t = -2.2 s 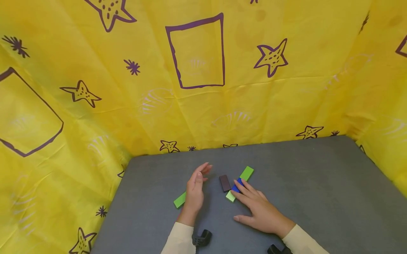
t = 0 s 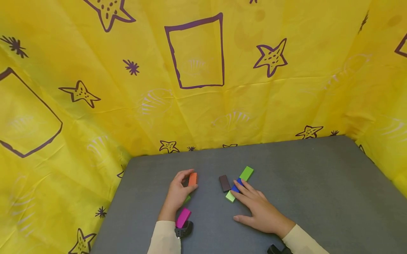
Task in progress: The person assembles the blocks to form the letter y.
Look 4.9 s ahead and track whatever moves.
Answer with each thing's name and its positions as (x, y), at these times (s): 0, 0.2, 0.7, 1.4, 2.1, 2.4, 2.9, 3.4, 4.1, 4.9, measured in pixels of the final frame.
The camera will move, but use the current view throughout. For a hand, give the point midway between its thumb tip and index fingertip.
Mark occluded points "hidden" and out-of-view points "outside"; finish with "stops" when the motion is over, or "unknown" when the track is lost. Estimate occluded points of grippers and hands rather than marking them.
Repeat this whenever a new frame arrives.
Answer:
orange block: (193, 179) (193, 179) (192, 179) (188, 176) (190, 174) (191, 173) (195, 173) (201, 170) (211, 166) (218, 166)
left hand: (193, 179) (192, 179) (192, 179) (187, 176) (189, 175) (190, 174) (194, 173) (200, 171) (210, 166) (217, 165)

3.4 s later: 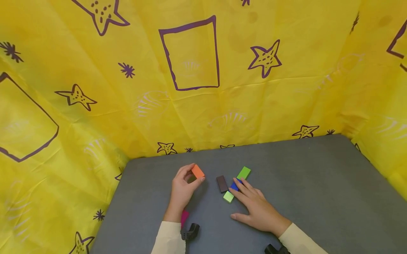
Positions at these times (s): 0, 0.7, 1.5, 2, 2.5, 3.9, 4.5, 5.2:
orange block: (198, 171) (208, 167) (215, 167) (216, 167) (218, 168) hidden (218, 170) (218, 170)
left hand: (197, 172) (207, 167) (214, 166) stops

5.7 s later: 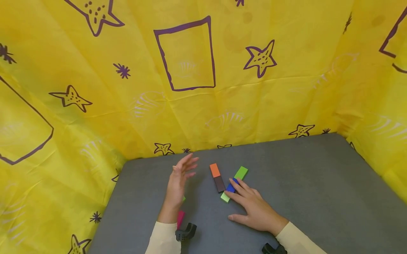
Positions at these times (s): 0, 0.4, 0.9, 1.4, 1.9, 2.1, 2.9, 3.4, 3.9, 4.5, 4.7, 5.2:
magenta block: (181, 218) (181, 218) (181, 218) (181, 218) (181, 218) (181, 218) (176, 221) (176, 220) (177, 216) (184, 216) (188, 214) (200, 207)
left hand: (181, 160) (170, 168) (162, 179) (160, 198) (170, 208) (176, 211) (180, 220) (177, 220) (177, 217) (186, 217) (190, 215) (203, 208)

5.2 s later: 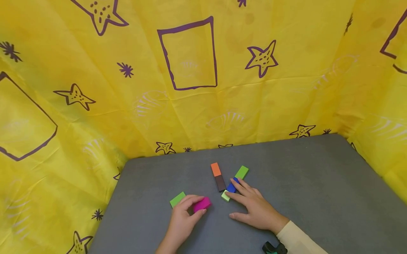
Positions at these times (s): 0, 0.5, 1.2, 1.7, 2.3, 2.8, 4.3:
magenta block: (202, 205) (212, 204) (216, 206) stops
left hand: (204, 207) (214, 205) (212, 206) (212, 207) (214, 208) (214, 207) (166, 182)

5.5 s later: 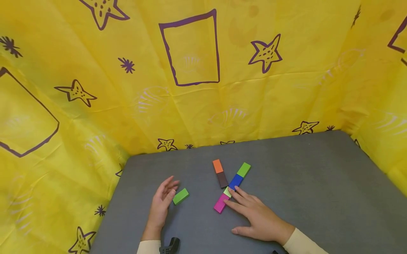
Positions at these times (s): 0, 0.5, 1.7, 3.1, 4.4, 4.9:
green block: (181, 196) (181, 195) (180, 194) (183, 191) (194, 206) (204, 215)
left hand: (171, 185) (181, 192) (181, 193) (183, 192) (196, 207) (206, 216)

